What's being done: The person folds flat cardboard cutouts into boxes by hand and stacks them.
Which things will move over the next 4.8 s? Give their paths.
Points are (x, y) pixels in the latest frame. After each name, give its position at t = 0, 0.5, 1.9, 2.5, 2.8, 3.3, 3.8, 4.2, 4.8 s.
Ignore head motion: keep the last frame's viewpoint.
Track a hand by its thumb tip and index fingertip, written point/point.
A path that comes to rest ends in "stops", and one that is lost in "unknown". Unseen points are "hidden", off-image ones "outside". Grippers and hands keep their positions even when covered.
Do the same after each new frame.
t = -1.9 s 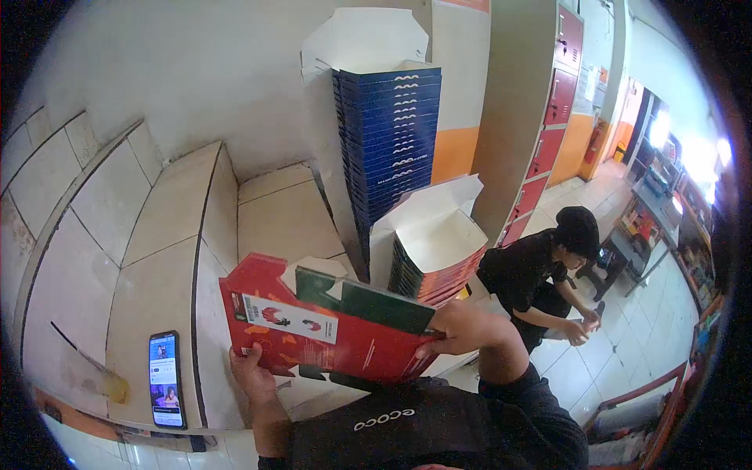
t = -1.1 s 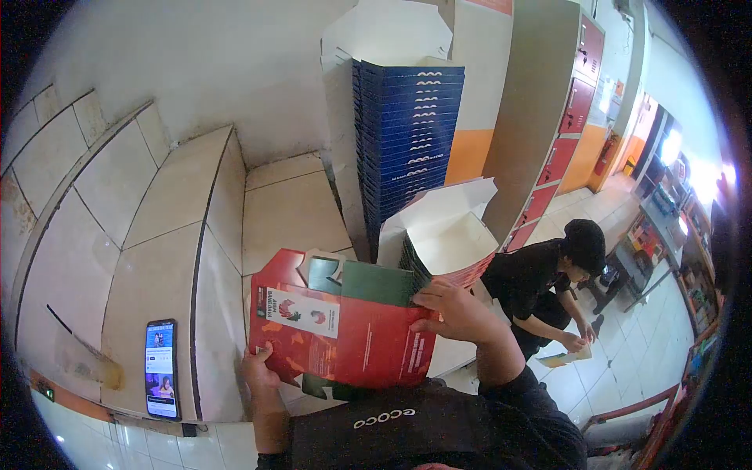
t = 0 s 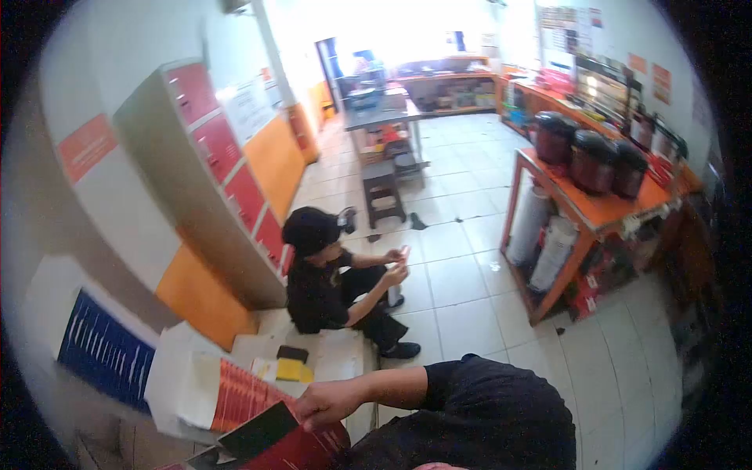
bundle of flat red cardboard cutouts: (264, 444) (387, 250) (321, 345) (236, 405) (265, 433) (299, 378) (355, 286) (290, 418) outside
left hand: (239, 437)/(231, 426) (352, 340)/(333, 329) (364, 399)/(341, 376) (297, 454)/(275, 433) (306, 467)/(280, 448) (296, 429)/(237, 441) (331, 416)/(324, 394) outside/(300, 468) outside
right hand: (310, 431)/(312, 424) (435, 298)/(430, 299) (408, 423)/(408, 420) (351, 422)/(356, 395) (330, 440)/(352, 382) (364, 411)/(359, 401) (401, 342)/(385, 331) (376, 416)/(357, 382) (291, 457)/(253, 383)

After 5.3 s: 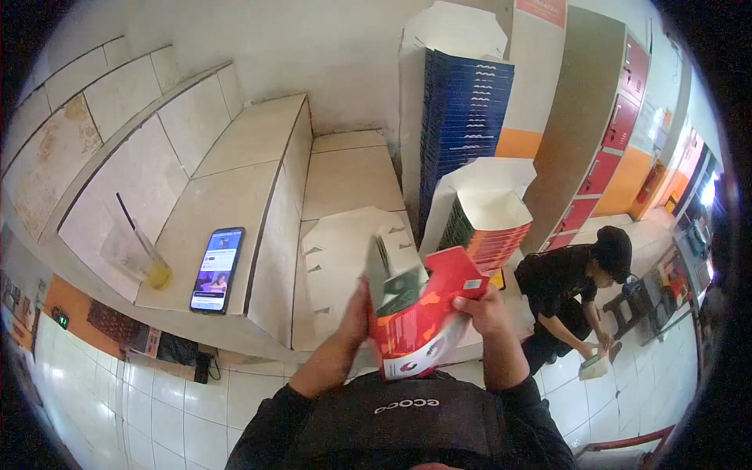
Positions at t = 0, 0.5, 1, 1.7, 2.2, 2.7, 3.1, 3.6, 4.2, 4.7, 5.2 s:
bundle of flat red cardboard cutouts: (423, 308) (379, 261) (342, 250) (337, 226) (360, 216) (367, 213) (355, 249) stops
left hand: (359, 277)/(387, 275) (377, 306)/(363, 271) (360, 280)/(342, 240) (344, 277)/(339, 260) (345, 260)/(300, 243) (328, 276)/(324, 268) (378, 293)/(378, 291) (389, 290)/(374, 279) (378, 286)/(377, 287) (394, 290)/(388, 292) (382, 288)/(380, 288)
right hand: (453, 300)/(452, 281) (381, 279)/(381, 268) (382, 252)/(373, 248) (377, 248)/(413, 189) (398, 233)/(404, 206) (414, 213)/(425, 189) (417, 250)/(409, 248) (423, 244)/(418, 243) (407, 281)/(402, 279) (406, 280)/(396, 285) (406, 280)/(400, 285)

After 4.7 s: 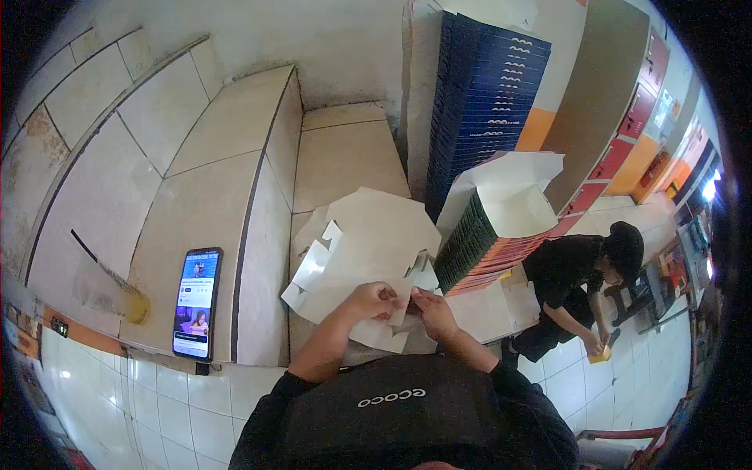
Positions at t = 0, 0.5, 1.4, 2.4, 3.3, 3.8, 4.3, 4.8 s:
red and green cardboard box: (388, 282) (387, 283) (363, 253) (435, 336) (375, 289) (392, 299) (392, 284) (429, 275)
left hand: (403, 304)/(395, 302) (389, 299)/(386, 296) (405, 289)/(403, 284) (449, 390)/(454, 371) (409, 295)/(400, 281) (411, 285)/(405, 271) (441, 292)/(433, 269) (437, 322)/(445, 312)
right hand: (415, 290)/(404, 293) (416, 289)/(407, 291) (423, 294)/(417, 283) (469, 355)/(465, 359) (437, 297)/(435, 239) (447, 287)/(444, 271) (452, 300)/(446, 290) (481, 292)/(472, 266)

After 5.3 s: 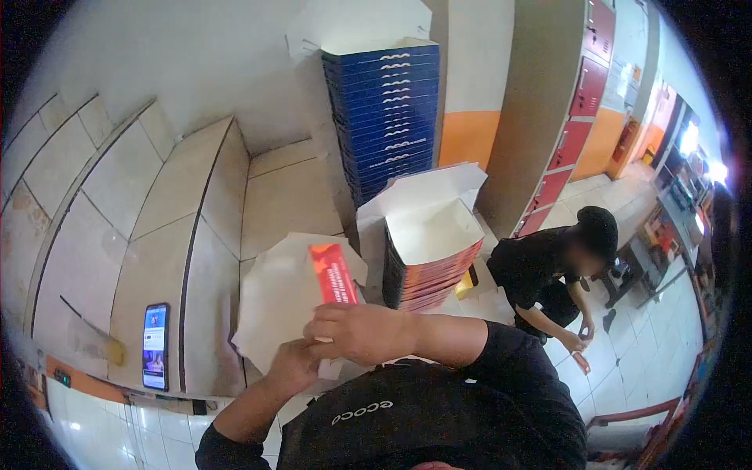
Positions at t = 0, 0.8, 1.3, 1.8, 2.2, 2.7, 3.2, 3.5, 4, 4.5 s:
red and green cardboard box: (308, 300) (411, 206) (436, 219) (438, 225) stops
red and green cardboard box: hidden hidden hidden hidden hidden hidden hidden (328, 320) (273, 294) (280, 267)
left hand: (320, 357)/(326, 347) (404, 263)/(416, 254) (413, 271)/(421, 266) (401, 265)/(411, 260) (404, 266)/(409, 264) (397, 281)/(406, 267) (338, 348)/(322, 334) (324, 333)/(325, 329) (256, 300)/(253, 293) (323, 306)/(318, 288)
right hand: (338, 354)/(324, 347) (401, 254)/(414, 247) (423, 259)/(429, 256) (420, 264)/(431, 263) (465, 215)/(471, 197) (466, 208)/(478, 194) (377, 296)/(373, 281) (341, 362)/(336, 353) (338, 346)/(334, 314) (361, 326)/(349, 309)

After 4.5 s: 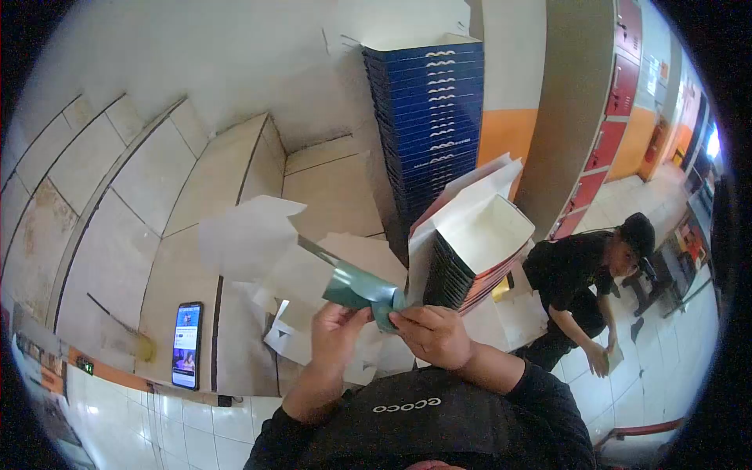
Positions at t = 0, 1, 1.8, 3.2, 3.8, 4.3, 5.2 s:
red and green cardboard box: (323, 270) (378, 313) (279, 276) (343, 301) (366, 300) (371, 308) (311, 263)
left hand: (366, 311)/(361, 292) (391, 382)/(400, 356) (284, 326)/(292, 311) (368, 309)/(363, 294) (375, 347)/(373, 336) (373, 360)/(371, 358) (353, 366)/(345, 359)
right hand: (404, 333)/(393, 316) (385, 335)/(377, 332) (351, 358)/(347, 287) (385, 322)/(385, 302) (387, 333)/(383, 320) (374, 353)/(369, 338) (381, 333)/(378, 328)

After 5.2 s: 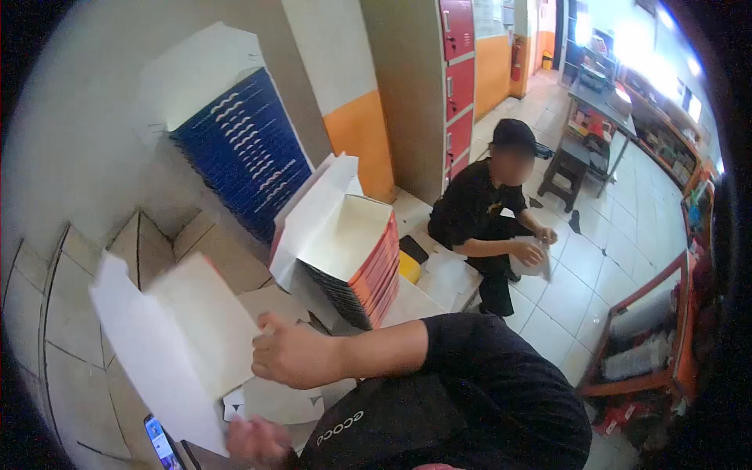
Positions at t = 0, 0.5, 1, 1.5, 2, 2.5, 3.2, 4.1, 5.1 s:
red and green cardboard box: (188, 341) (313, 204) (324, 223) (337, 223) (340, 230) stops
red and green cardboard box: hidden hidden hidden hidden hidden hidden (288, 363) (214, 334) (230, 329)
left hand: (265, 410)/(254, 407) (328, 280)/(336, 270) (335, 286)/(338, 277) (326, 288)/(330, 279) (325, 283)/(327, 281) (308, 349)/(288, 335) (284, 368)/(288, 366) (221, 348)/(203, 332) (276, 358)/(262, 341)
right hand: (275, 372)/(270, 370) (334, 257)/(341, 241) (336, 268)/(339, 263) (346, 278)/(346, 272) (355, 208)/(351, 181) (343, 233)/(341, 224) (310, 366)/(306, 363) (282, 347)/(254, 337) (274, 343)/(262, 331)

